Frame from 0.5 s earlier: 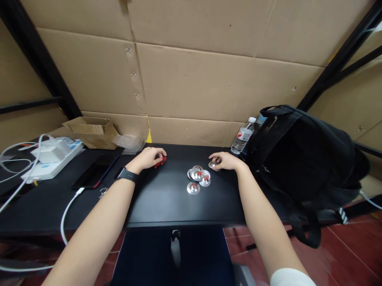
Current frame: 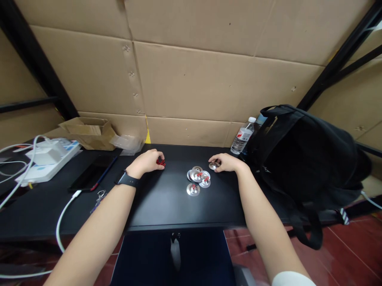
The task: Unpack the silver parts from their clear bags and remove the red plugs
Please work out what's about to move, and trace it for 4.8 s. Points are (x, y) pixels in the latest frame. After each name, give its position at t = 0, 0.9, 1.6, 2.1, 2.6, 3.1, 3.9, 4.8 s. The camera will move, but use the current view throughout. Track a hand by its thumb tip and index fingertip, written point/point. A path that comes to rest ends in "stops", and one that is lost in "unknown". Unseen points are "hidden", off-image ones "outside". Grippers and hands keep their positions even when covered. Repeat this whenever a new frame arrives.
silver metal disc: (196, 173) (196, 173) (196, 173) (196, 173) (195, 172) (191, 161) (200, 155) (213, 164)
red plug: (199, 175) (199, 175) (199, 175) (199, 175) (198, 174) (193, 161) (175, 153) hidden
left hand: (162, 168)/(162, 162) (157, 169)/(161, 169) (154, 171)/(159, 158) (169, 168)/(175, 159) (180, 164)/(185, 165) (189, 162)/(189, 163) (169, 156)/(170, 156) (168, 164)/(168, 165)
right hand: (217, 172)/(209, 163) (218, 172)/(211, 165) (217, 171)/(212, 164) (216, 170)/(209, 163) (197, 176)/(197, 174) (191, 169)/(192, 158) (198, 163)/(198, 152) (212, 169)/(210, 162)

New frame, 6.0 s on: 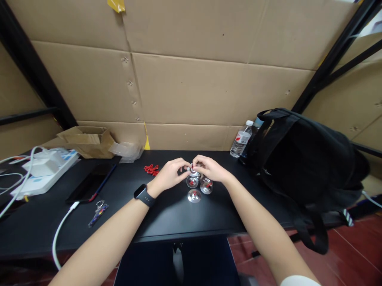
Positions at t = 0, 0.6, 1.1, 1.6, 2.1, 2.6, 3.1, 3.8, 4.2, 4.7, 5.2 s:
silver metal disc: (193, 171) (190, 166) (189, 169) (205, 161) (213, 166) (212, 168) (212, 168) hidden hidden hidden hidden
stack of silver discs: hidden hidden hidden hidden hidden hidden hidden (202, 164) (202, 164) (198, 172) (199, 173)
red plug: (193, 173) (190, 165) (187, 169) (152, 163) (155, 166) hidden hidden hidden hidden hidden hidden
left hand: (191, 172)/(192, 171) (188, 167)/(190, 168) (186, 174)/(187, 174) (153, 165)/(152, 162) (156, 166)/(156, 163) (156, 159)/(157, 160) (157, 160)/(158, 161) (161, 163)/(162, 163) stops
right hand: (193, 169)/(195, 169) (189, 174)/(188, 161) (189, 180)/(187, 168) (203, 168)/(202, 160) (212, 170)/(211, 164) (213, 173)/(209, 166) (216, 175)/(211, 168) (207, 167)/(201, 163) (206, 167)/(202, 163) (199, 175)/(195, 174) (202, 178)/(197, 173)

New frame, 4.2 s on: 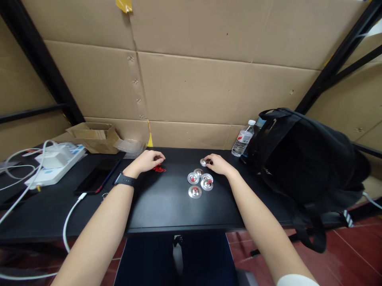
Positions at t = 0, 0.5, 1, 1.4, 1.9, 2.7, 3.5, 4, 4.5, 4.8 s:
stack of silver discs: (204, 162) (200, 169) (200, 170) (201, 171) (200, 167) (204, 160) (202, 165) (202, 169) (200, 168) (205, 158)
right hand: (208, 165)/(204, 161) (200, 173)/(196, 171) (203, 175)/(198, 170) (203, 181)/(198, 168) (203, 173)/(197, 165) (204, 166)/(204, 160) (204, 171)/(203, 161) (204, 177)/(199, 167) (202, 175)/(198, 164) (204, 164)/(206, 154)

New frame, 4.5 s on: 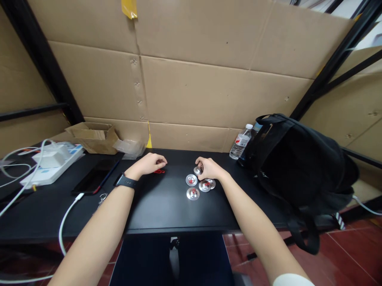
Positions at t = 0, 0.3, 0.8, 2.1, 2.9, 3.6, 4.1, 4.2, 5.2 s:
stack of silver discs: (198, 170) (204, 160) (203, 164) (199, 171) hidden hidden hidden hidden hidden
silver metal disc: (192, 180) (192, 180) (192, 180) (192, 180) (189, 172) (189, 163) (190, 164) (191, 163) (195, 161)
red plug: (191, 182) (191, 182) (191, 182) (191, 182) (189, 170) (191, 166) (193, 164) (193, 163) (183, 163)
left hand: (165, 165)/(166, 166) (166, 164)/(166, 165) (166, 164)/(166, 164) (166, 164)/(166, 165) (185, 175)/(187, 174) (186, 165)/(187, 167) (187, 163)/(190, 164) (188, 164)/(192, 164) (182, 163)/(182, 170)
right hand: (201, 177)/(197, 166) (203, 166)/(205, 157) (203, 169)/(203, 161) (203, 176)/(198, 169) (192, 175)/(185, 173) (188, 169)/(185, 158) (188, 170)/(185, 158) (189, 169)/(187, 157) (195, 169)/(192, 158)

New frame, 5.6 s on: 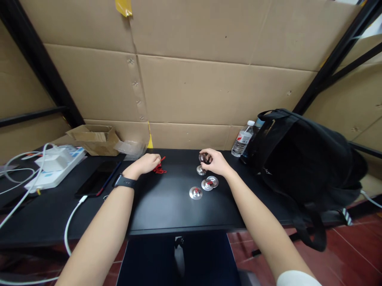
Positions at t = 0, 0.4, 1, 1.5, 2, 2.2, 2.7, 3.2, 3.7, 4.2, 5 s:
silver metal disc: (195, 193) (195, 193) (195, 193) (187, 174) (188, 168) (188, 168) (195, 162) (201, 169) (200, 169) (200, 169) hidden
silver metal disc: (207, 184) (207, 184) (207, 184) (207, 184) (207, 184) (207, 184) (207, 184) (207, 184) (207, 184) (201, 187) (187, 167)
red plug: (196, 191) (196, 191) (196, 191) (191, 172) (191, 166) (192, 167) (162, 161) hidden hidden hidden hidden
red plug: (209, 184) (209, 184) (209, 184) (209, 184) (209, 184) (209, 184) (209, 184) (209, 184) (209, 184) (202, 185) (189, 166)
left hand: (160, 159)/(158, 166) (154, 164)/(153, 169) (155, 164)/(153, 169) (174, 164)/(174, 168) (188, 169)/(186, 172) (187, 169)/(185, 172) (163, 162)/(161, 165) (160, 167)/(159, 167) (170, 169)/(173, 171) (173, 172)/(176, 174) (187, 169)/(186, 170)
right hand: (204, 164)/(200, 155) (203, 169)/(202, 163) (203, 190)/(195, 181) (190, 176)/(190, 176) (190, 168)/(191, 168) (188, 175)/(189, 167) (194, 170)/(194, 161) (203, 174)/(200, 167) (206, 179)/(206, 173) (204, 191)/(199, 188) (188, 170)/(186, 162)

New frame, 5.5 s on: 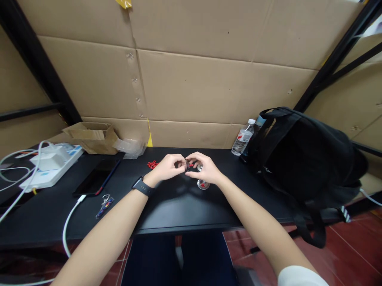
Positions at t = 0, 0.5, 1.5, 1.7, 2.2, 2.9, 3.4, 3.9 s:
silver metal disc: (188, 166) (203, 167) (202, 167) hidden hidden hidden hidden hidden
silver metal disc: (203, 184) (203, 184) (200, 184) (195, 176) (192, 170) (192, 167) (191, 163) (200, 158)
red plug: (191, 166) (162, 164) hidden hidden hidden hidden hidden hidden
red plug: (203, 185) (203, 185) (203, 185) (198, 179) (197, 170) (197, 170) (193, 164) (164, 165)
left hand: (184, 167)/(185, 169) (158, 167)/(159, 167) (181, 173)/(182, 173) (192, 174)/(195, 174) (195, 173)/(193, 171) (194, 169)/(190, 166) (189, 165)/(188, 162) (163, 165)/(166, 167)
right hand: (188, 174)/(186, 161) (203, 172)/(201, 164) (205, 182)/(201, 180) (200, 174)/(197, 173) (195, 166)/(194, 166) (194, 163)/(192, 163) (188, 172)/(187, 158) (199, 166)/(197, 156)

